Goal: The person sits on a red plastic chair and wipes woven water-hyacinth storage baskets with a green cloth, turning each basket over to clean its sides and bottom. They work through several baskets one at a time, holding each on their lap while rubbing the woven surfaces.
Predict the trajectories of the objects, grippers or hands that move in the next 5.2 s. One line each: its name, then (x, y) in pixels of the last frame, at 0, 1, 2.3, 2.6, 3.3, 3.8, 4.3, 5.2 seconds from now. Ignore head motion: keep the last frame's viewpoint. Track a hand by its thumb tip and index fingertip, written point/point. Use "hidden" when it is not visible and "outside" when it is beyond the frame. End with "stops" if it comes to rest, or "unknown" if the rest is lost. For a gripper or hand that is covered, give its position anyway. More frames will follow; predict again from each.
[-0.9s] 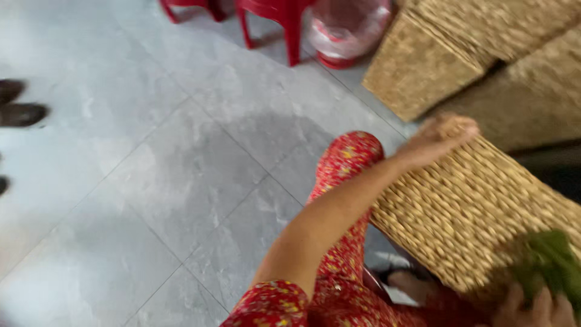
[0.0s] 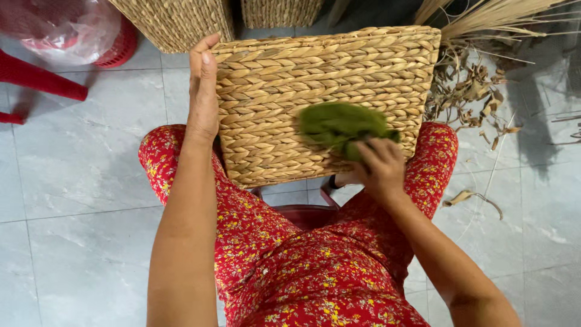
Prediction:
green cloth: (345, 129) (341, 112) (398, 54) (248, 76) (407, 54) (257, 80) (414, 64) (394, 97)
left hand: (204, 55)/(216, 34) (199, 56)/(211, 38) (191, 53)/(217, 35) (184, 52)/(215, 35) (199, 55)/(218, 35) (192, 54)/(216, 38) (204, 53)/(219, 35) (201, 54)/(215, 34)
right hand: (354, 161)/(354, 144) (346, 142)/(354, 125) (360, 73)/(380, 40) (228, 125)/(220, 83) (380, 74)/(405, 37) (250, 128)/(238, 95) (389, 85)/(411, 48) (380, 136)/(384, 109)

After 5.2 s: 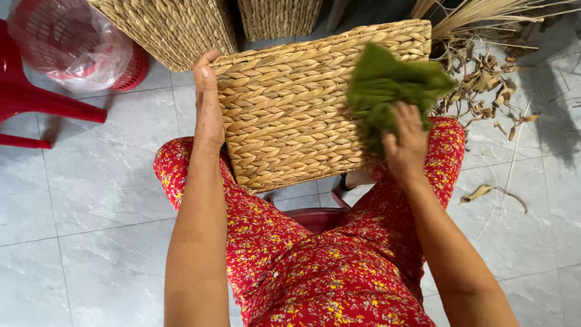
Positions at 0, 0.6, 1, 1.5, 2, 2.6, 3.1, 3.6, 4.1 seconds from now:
green cloth: (394, 94) (265, 154) (357, 129) (282, 133) (342, 89) (261, 98) (412, 61) (281, 128) (354, 136)
right hand: (384, 135)/(385, 107) (262, 204)/(242, 181) (362, 164)/(360, 138) (268, 175)/(258, 143) (336, 114)/(335, 86) (246, 153)/(226, 117) (389, 82)/(400, 44) (270, 169)/(253, 140) (360, 168)/(354, 141)

